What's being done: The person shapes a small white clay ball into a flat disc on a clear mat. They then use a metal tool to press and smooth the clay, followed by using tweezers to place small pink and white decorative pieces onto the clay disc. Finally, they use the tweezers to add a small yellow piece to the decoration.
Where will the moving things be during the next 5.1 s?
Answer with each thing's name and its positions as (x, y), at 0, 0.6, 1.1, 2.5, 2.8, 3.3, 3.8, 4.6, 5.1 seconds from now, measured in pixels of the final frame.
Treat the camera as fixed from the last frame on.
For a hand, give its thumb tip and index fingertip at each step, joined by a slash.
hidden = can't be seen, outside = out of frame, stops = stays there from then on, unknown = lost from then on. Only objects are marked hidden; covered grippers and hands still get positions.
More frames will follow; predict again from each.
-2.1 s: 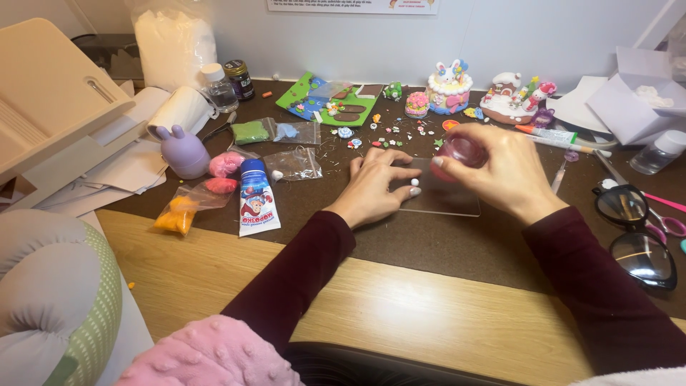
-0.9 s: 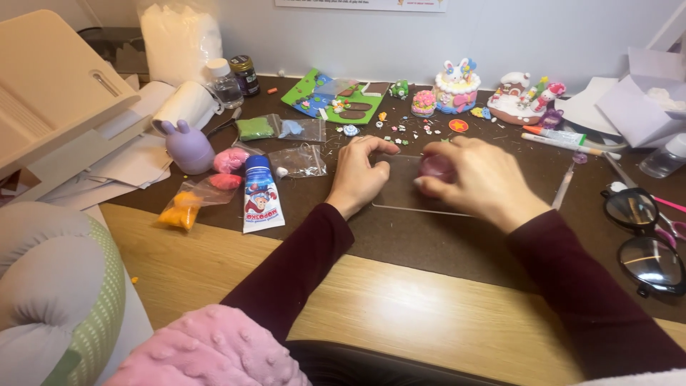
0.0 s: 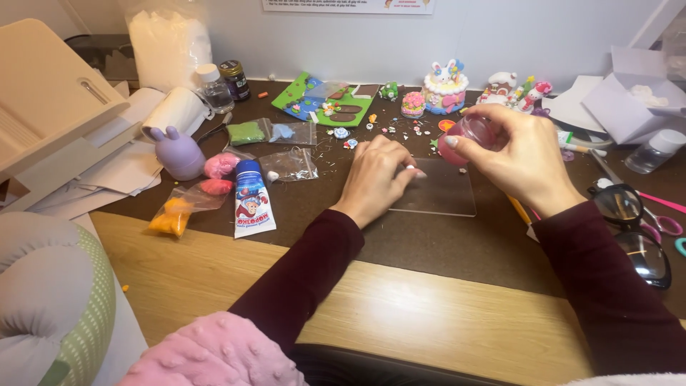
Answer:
small pink glass jar: (466, 139) (469, 139) (476, 142) (515, 188) stops
right hand: (450, 141)/(464, 123) (453, 140)/(468, 121) (459, 144)/(476, 124) (501, 187)/(516, 179) stops

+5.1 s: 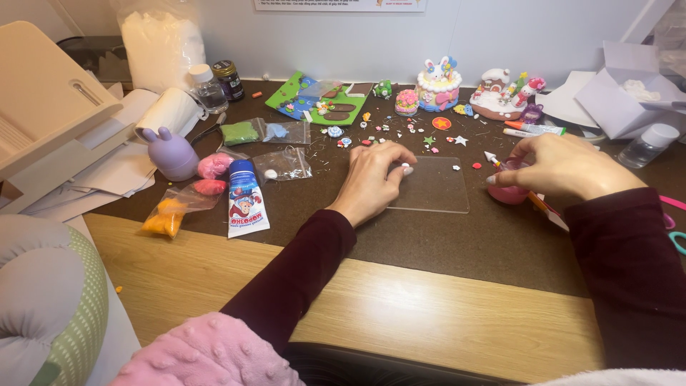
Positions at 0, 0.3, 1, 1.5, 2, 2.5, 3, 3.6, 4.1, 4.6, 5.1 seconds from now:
small pink glass jar: (508, 183) (509, 184) (430, 165) (402, 162) (428, 166) (422, 160) (422, 178) stops
white clay piece: (405, 165) (406, 171) (396, 180) (402, 179) (407, 178) (417, 187) stops
left hand: (404, 170)/(412, 167) (423, 180)/(407, 174) (370, 157)/(386, 145) (362, 146)/(381, 141) (364, 150)/(386, 140) (370, 152)/(385, 146) (371, 152)/(387, 147) (373, 151)/(387, 147) (392, 163)/(418, 155) (388, 183)/(420, 174) (387, 187)/(420, 174)
right hand: (493, 182)/(512, 174) (491, 182)/(511, 176) (422, 179)/(426, 140) (400, 178)/(396, 144) (425, 176)/(425, 143) (423, 173)/(417, 134) (421, 190)/(411, 156) (423, 185)/(416, 152) (421, 188)/(417, 164) (417, 190)/(425, 172) (415, 189)/(419, 166)

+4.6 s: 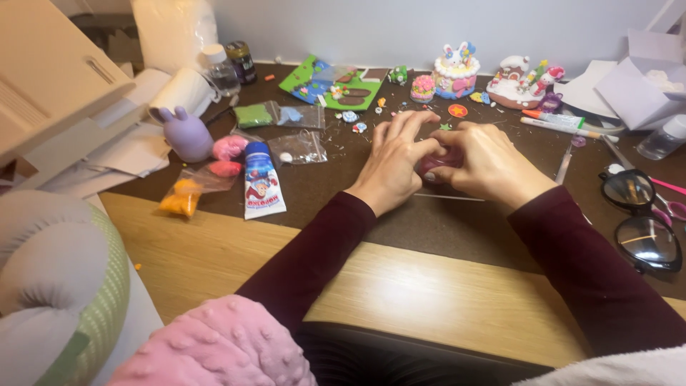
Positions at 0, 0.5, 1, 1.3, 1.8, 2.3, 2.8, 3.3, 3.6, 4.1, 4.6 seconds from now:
small pink glass jar: (437, 164) (439, 162) (460, 135) (444, 159) (439, 162) (438, 161) (443, 159) (432, 140) (380, 124) (316, 115) hidden
metal tweezers: (564, 167) (564, 167) (564, 167) (564, 167) (564, 167) (564, 167) (564, 167) (564, 167) (564, 167) (564, 167) (586, 124)
left hand: (405, 168)/(439, 159) (403, 172)/(438, 159) (379, 155)/(418, 126) (395, 156)/(436, 139) (399, 165)/(439, 152) (408, 170)/(434, 154) (398, 174)/(438, 152) (450, 154)/(437, 106) (401, 132)/(380, 107) (334, 128)/(314, 113) (353, 121)/(356, 109)
right hand: (434, 176)/(442, 158) (432, 175)/(436, 151) (451, 128)/(460, 108) (431, 169)/(434, 138) (433, 170)/(431, 139) (429, 172)/(425, 134) (430, 171)/(426, 134) (436, 158)/(451, 100) (501, 114)/(507, 86) (580, 144)/(593, 142) (613, 104)/(603, 89)

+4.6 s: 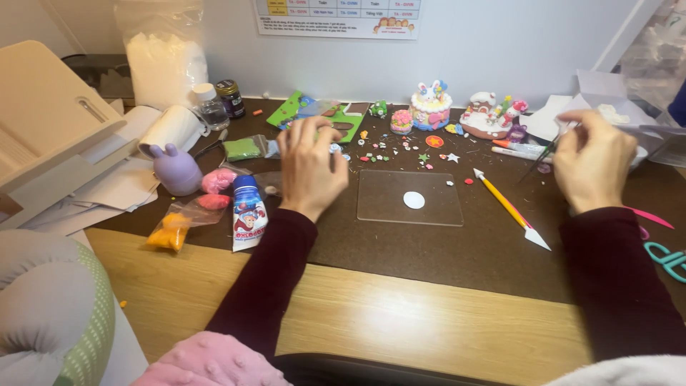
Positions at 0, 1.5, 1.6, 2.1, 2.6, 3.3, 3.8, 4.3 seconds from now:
metal tweezers: (544, 154) (577, 132) (553, 129) (452, 114) (432, 127) (452, 155) (450, 176) (445, 179)
right hand: (568, 135)/(558, 123) (543, 126)/(528, 117) (532, 128)/(520, 118) (426, 127)/(429, 124) (420, 136)/(420, 134) (435, 155)/(434, 162) (434, 177)/(436, 196) (428, 181)/(427, 189)

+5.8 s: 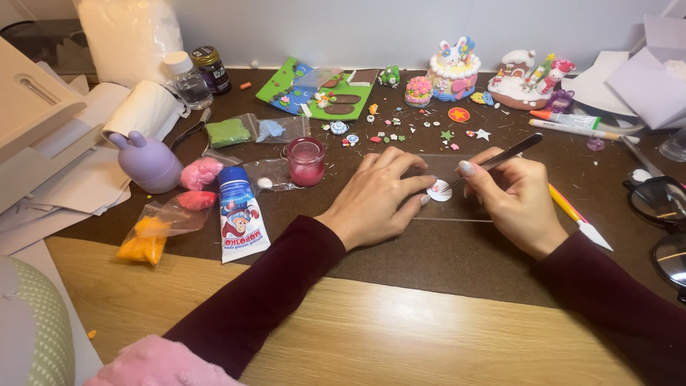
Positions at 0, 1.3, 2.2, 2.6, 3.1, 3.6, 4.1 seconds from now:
metal tweezers: (495, 161) (492, 161) (513, 149) stops
left hand: (422, 200)/(431, 185) (419, 190)/(426, 187) (430, 187)/(428, 187) (424, 182)/(427, 182) (422, 180)/(426, 181) (426, 200)/(434, 193) (430, 204)/(436, 191)
right hand: (464, 163)/(460, 175) (461, 162)/(457, 170) (481, 144)/(472, 155) (478, 145)/(471, 156) (477, 145)/(470, 158) (480, 145)/(472, 157) (483, 144)/(474, 152)

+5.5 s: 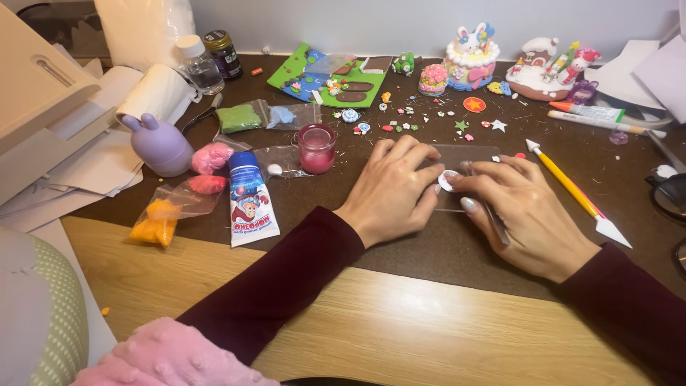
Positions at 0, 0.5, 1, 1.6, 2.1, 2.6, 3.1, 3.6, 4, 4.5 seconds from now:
metal tweezers: (493, 220) (576, 149) (532, 101) (524, 121) (483, 137) (478, 142) (503, 137) (501, 140) (516, 138) (508, 150)
tiny bright pink decoration: (468, 137) (468, 137) (468, 137) (468, 137) (455, 141) (441, 146) (427, 151) (432, 154) (450, 157) (443, 170)
left hand: (437, 186)/(439, 174) (449, 193)/(457, 174) (426, 172)/(438, 149) (424, 177)/(435, 158) (451, 168)/(447, 132) (452, 152)/(448, 140) (434, 155)/(435, 147) (439, 158)/(438, 150) (426, 166)/(438, 145) (438, 181)/(442, 167)
right hand: (467, 202)/(451, 182) (555, 131)/(552, 96) (512, 97)/(502, 105) (508, 121)/(505, 121) (503, 133)/(501, 134) (499, 132)/(483, 131) (489, 136)/(486, 142) (485, 138)/(483, 146) (496, 140)/(497, 146) (484, 150)/(485, 158)

